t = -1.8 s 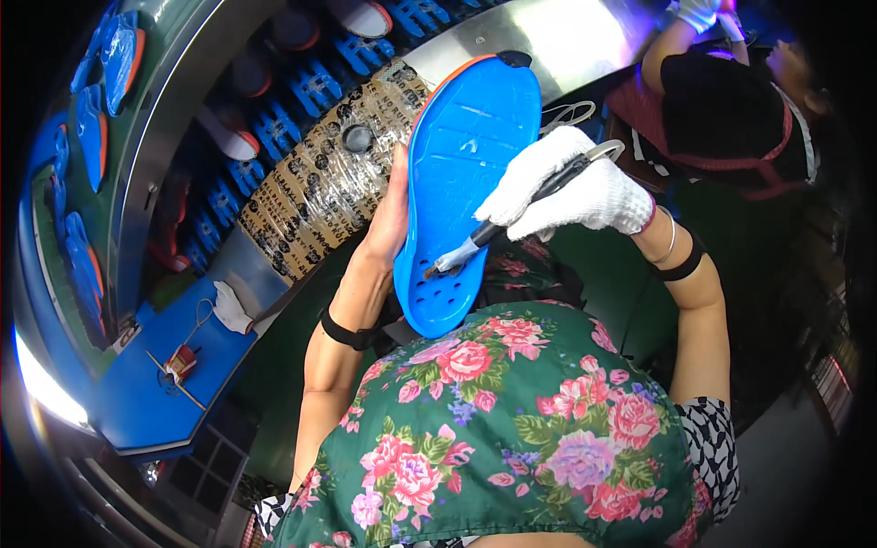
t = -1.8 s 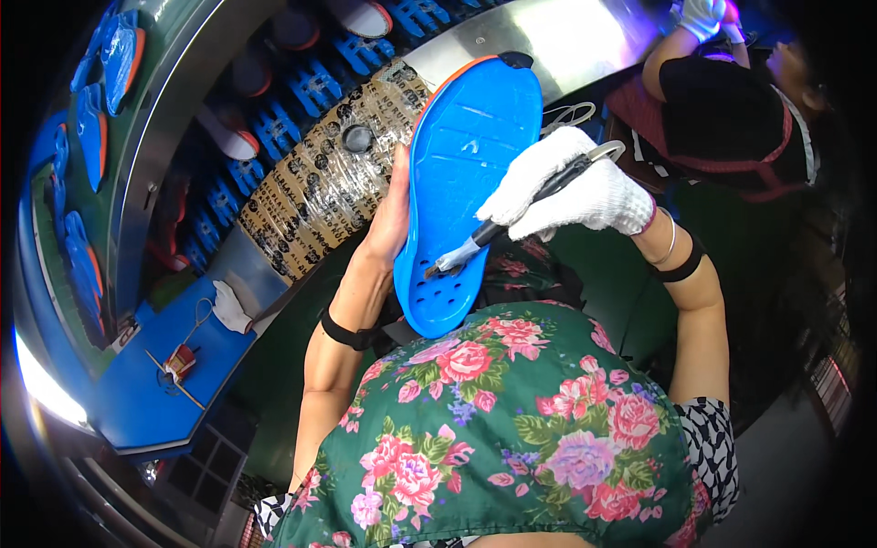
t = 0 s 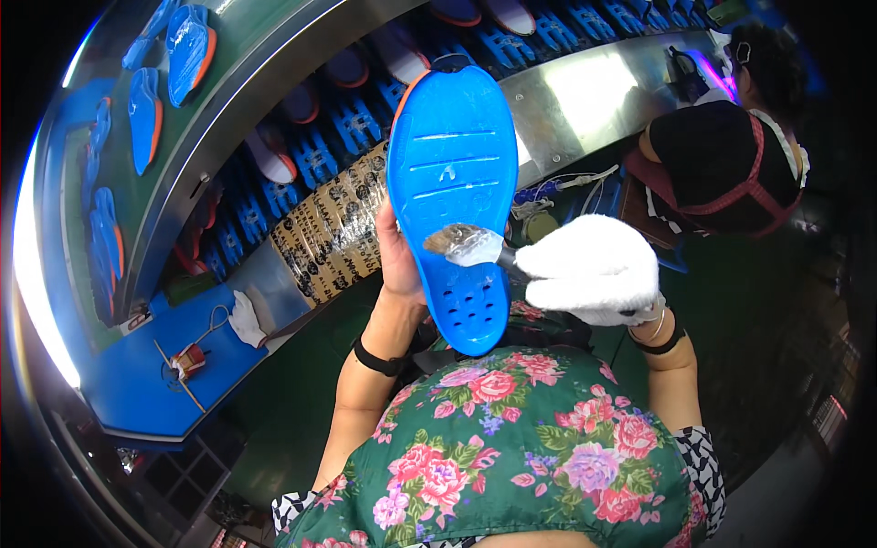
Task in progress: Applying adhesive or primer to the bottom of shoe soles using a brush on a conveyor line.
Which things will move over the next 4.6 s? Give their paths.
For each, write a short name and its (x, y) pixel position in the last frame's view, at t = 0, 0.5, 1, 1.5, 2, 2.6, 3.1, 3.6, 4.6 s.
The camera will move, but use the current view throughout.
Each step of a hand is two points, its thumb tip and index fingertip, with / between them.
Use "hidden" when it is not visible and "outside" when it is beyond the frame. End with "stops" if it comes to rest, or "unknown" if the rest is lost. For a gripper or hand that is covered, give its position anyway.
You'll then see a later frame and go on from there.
blue shoe sole with orange trim: (455, 205) (461, 188) (449, 188) (428, 193) (413, 177) (406, 165) (401, 154) (392, 129) (426, 139)
black-handled glue brush with feed tube: (510, 258) (542, 178) (498, 157) (468, 166) (425, 207) (436, 227) (481, 215) (469, 238) (467, 245)
left hand: (364, 195)/(456, 172) (383, 181)/(483, 163) (374, 188)/(449, 153) (380, 200)/(427, 173) (404, 199)/(427, 179) (360, 174)/(440, 163) (326, 161)/(439, 136) (309, 159)/(421, 106) (331, 115)/(448, 105)
right hand: (542, 298)/(526, 293) (549, 195)/(555, 178) (503, 183)/(499, 164) (474, 207)/(458, 171) (439, 242)/(417, 224) (445, 250)/(434, 238) (481, 240)/(482, 226) (476, 262)/(468, 245) (471, 265)/(461, 253)

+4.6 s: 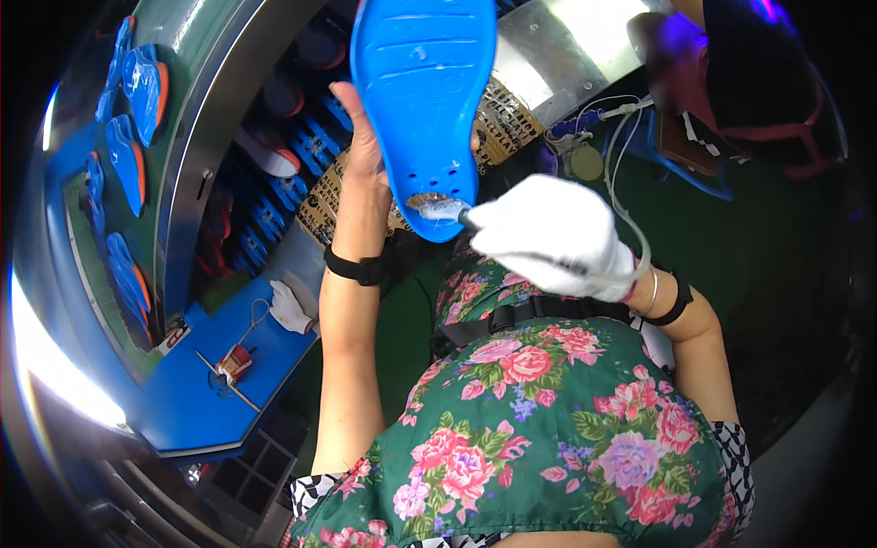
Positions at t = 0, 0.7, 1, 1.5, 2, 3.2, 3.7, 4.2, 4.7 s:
blue shoe sole with orange trim: (425, 103) (462, 126) (449, 129) (477, 133) (456, 109) (432, 104) (395, 64) (382, 63) (393, 42)
black-handled glue brush with feed tube: (491, 230) (488, 247) (540, 106) (557, 172) (527, 114) (495, 175) (492, 162) (521, 216) (510, 242)
left hand: (304, 102)/(444, 57) (405, 72)/(467, 82) (416, 108)/(481, 105) (390, 135)/(466, 114) (396, 138)/(472, 102) (388, 132)/(462, 93) (330, 109)/(453, 32) (308, 110)/(428, 21) (294, 93)/(433, 16)
right hand: (498, 252)/(483, 243) (495, 265)/(483, 256) (539, 117)/(533, 95) (529, 181)/(524, 161) (541, 139)/(534, 117) (500, 192)/(495, 168) (508, 199)/(492, 183) (519, 239)/(518, 223) (511, 261)/(502, 250)

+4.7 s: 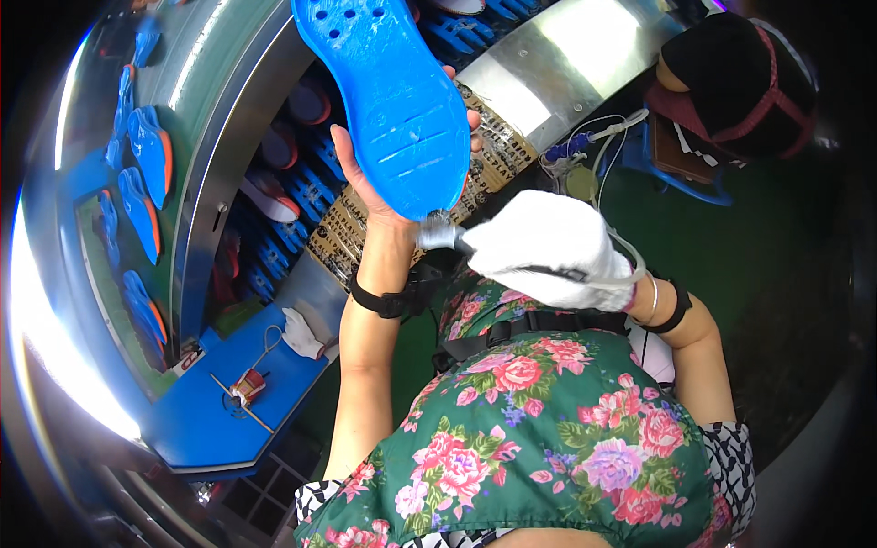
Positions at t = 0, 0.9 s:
blue shoe sole with orange trim: (391, 89) (462, 106)
left hand: (310, 135)/(422, 63) (370, 96)/(467, 90)

